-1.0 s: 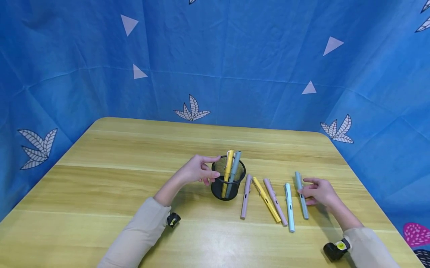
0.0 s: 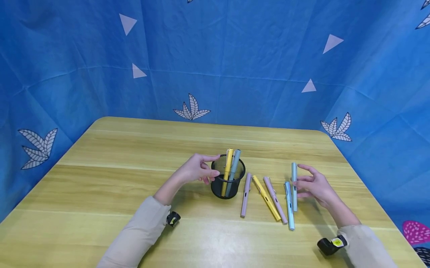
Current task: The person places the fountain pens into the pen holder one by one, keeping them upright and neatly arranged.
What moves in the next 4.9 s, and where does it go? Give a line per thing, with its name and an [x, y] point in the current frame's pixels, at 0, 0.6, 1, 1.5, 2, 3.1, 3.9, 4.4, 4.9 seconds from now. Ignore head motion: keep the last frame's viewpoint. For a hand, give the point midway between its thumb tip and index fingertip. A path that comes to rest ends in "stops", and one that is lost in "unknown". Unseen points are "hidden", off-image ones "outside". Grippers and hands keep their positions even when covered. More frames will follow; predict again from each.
gray-green fountain pen: [294, 187] [287, 182] [283, 176] [275, 170] [265, 163] [251, 154] [247, 156] [245, 158] [242, 161]
right hand: [297, 173] [290, 167] [288, 162] [280, 156] [268, 150] [255, 143] [255, 141] [251, 145] [246, 150]

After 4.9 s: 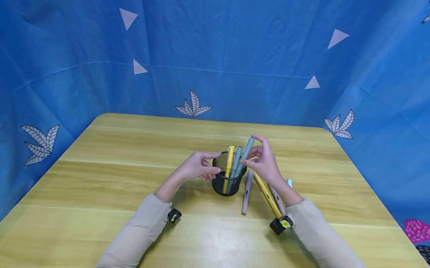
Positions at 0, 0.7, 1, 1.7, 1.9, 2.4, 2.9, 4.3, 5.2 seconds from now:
gray-green fountain pen: [243, 159] [235, 168] stops
right hand: [247, 147] [242, 156] [241, 156] [246, 155] [249, 156] [260, 161] [266, 164] [285, 174] [292, 181]

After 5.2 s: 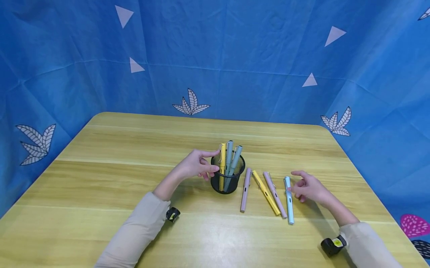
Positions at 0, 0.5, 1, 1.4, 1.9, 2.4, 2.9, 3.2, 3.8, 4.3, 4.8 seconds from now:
light blue fountain pen: [289, 200] [289, 200] [289, 200] [290, 199] [290, 199] [292, 197] [292, 194] [291, 190] [282, 180] [275, 174] [271, 167]
right hand: [290, 179] [288, 181] [287, 182] [286, 182] [287, 183] [290, 181] [292, 177] [292, 173] [284, 164] [279, 157] [276, 150]

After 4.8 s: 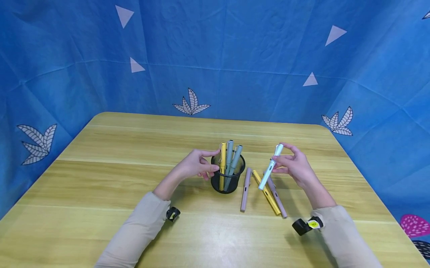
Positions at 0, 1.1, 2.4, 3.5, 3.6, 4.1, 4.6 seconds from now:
light blue fountain pen: [271, 167] [261, 153] [247, 152] [238, 166] stops
right hand: [276, 150] [272, 137] [253, 136] [244, 150] [243, 151] [246, 150] [254, 151]

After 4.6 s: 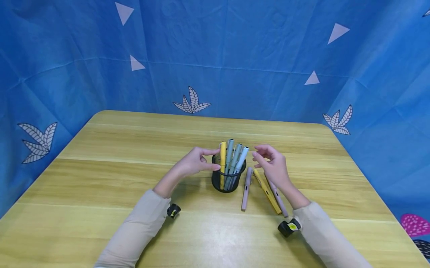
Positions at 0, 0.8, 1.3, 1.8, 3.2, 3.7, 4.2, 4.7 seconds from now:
right hand: [255, 151] [266, 158] [270, 166] [272, 170] [268, 178] [268, 179] [269, 180] [271, 177]

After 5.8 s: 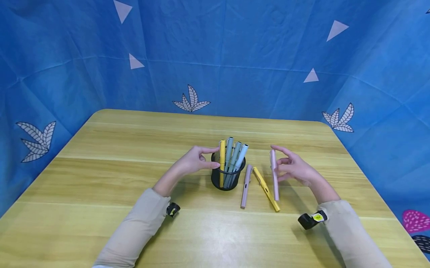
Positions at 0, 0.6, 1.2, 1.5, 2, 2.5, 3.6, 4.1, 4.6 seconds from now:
lavender fountain pen: [275, 175] [272, 168] [264, 160] [260, 156] [259, 144] [252, 146] [230, 165] stops
right hand: [273, 158] [270, 155] [267, 142] [266, 137] [270, 129] [262, 130] [250, 143] [251, 146] [254, 149]

